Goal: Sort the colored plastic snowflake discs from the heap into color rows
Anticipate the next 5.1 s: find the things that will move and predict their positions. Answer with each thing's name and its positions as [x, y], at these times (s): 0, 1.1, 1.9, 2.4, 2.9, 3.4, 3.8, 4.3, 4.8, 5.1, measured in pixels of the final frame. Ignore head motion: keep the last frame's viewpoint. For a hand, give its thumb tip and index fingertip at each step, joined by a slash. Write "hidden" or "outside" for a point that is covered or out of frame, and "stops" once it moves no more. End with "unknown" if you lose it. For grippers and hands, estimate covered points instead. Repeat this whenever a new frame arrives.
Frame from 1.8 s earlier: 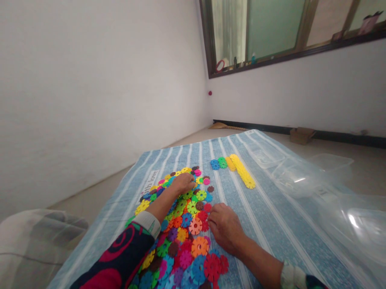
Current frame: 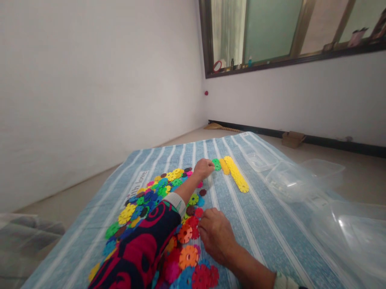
left hand: [212, 170]/[215, 170] [170, 209]/[173, 205] [129, 248]/[132, 244] [129, 250]/[132, 244] [128, 251]/[131, 242] [128, 251]/[132, 243] [129, 251]/[133, 244] [129, 252]/[134, 246] stops
right hand: [201, 228]/[201, 233] [203, 228]/[202, 236] [205, 229]/[203, 236] [205, 228]/[202, 233] [211, 185]/[212, 178] [211, 183]/[214, 178] [212, 186]/[214, 183] [215, 199]/[214, 200] [215, 202]/[213, 202] [215, 202]/[213, 203]

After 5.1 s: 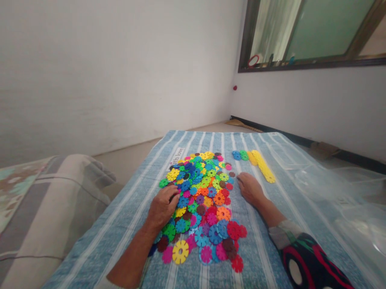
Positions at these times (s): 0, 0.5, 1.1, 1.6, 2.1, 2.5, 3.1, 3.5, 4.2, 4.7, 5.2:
left hand: [179, 195]/[180, 194] [179, 194]/[180, 192] [179, 194]/[180, 193] [179, 194]/[179, 191] [182, 183]/[182, 182] [228, 154]/[230, 154] [235, 153]/[236, 152] [235, 155]/[236, 152] [235, 155]/[237, 155] [235, 156]/[237, 157] [231, 155]/[233, 156]

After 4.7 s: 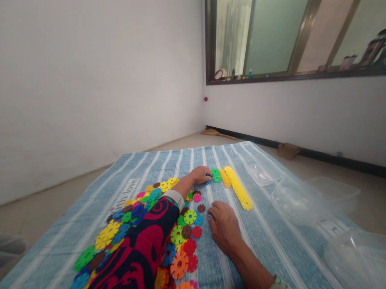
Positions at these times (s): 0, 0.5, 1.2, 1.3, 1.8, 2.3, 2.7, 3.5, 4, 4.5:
left hand: [210, 180]/[212, 180] [205, 179]/[207, 180] [205, 179]/[206, 175] [205, 179]/[206, 175] [201, 178]/[202, 173] [199, 180]/[199, 177] [189, 180]/[190, 179] [161, 208]/[167, 207] [156, 215]/[158, 216] [152, 220]/[155, 219]

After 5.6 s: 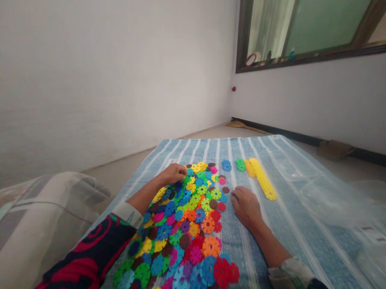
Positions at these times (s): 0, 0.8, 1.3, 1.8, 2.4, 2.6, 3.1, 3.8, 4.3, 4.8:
small green snowflake disc: hidden hidden hidden hidden [217, 176] [217, 177] [217, 177] [212, 174] [234, 157] [233, 160]
left hand: [184, 179]/[186, 178] [182, 182]/[189, 183] [181, 183]/[184, 183] [183, 183]/[187, 183] [215, 180]/[218, 176] [216, 181]/[218, 176] [214, 181]/[216, 176] [210, 176]/[210, 175] [231, 159]/[232, 158] [230, 160]/[232, 159]

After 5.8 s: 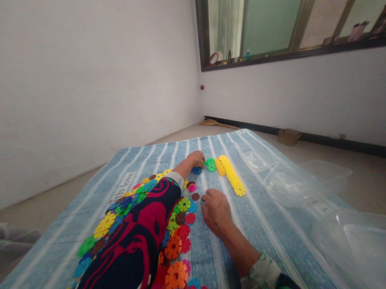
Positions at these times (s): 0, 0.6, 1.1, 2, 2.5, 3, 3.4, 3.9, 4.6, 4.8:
small green snowflake disc: hidden hidden hidden hidden [169, 194] [170, 195] [168, 194] [166, 184] [202, 161] [202, 162]
left hand: [201, 168]/[204, 163] [201, 169]/[205, 164] [200, 167]/[201, 164] [172, 181]/[175, 182] [164, 199]/[169, 196] [165, 197]/[169, 198] [165, 198]/[167, 197] [166, 189]/[165, 187] [197, 162]/[200, 160] [198, 162]/[201, 161]

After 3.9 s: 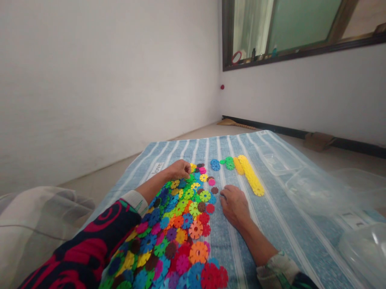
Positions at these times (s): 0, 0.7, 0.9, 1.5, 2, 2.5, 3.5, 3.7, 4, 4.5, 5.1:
small green snowflake disc: [190, 173] [221, 157] [221, 158] [223, 159] [224, 159] [224, 158] [223, 161] [223, 161] [223, 161] [223, 161] hidden
small green snowflake disc: hidden hidden hidden hidden hidden hidden [200, 195] [200, 196] [199, 194] [219, 161] [221, 159]
left hand: [189, 178]/[188, 177] [216, 157]/[219, 156] [217, 157]/[220, 157] [219, 159]/[222, 158] [219, 162]/[222, 160] [222, 163]/[224, 160] [197, 201]/[198, 196] [197, 201]/[197, 199] [195, 194]/[193, 195] [215, 160]/[216, 162] [220, 158]/[219, 157]

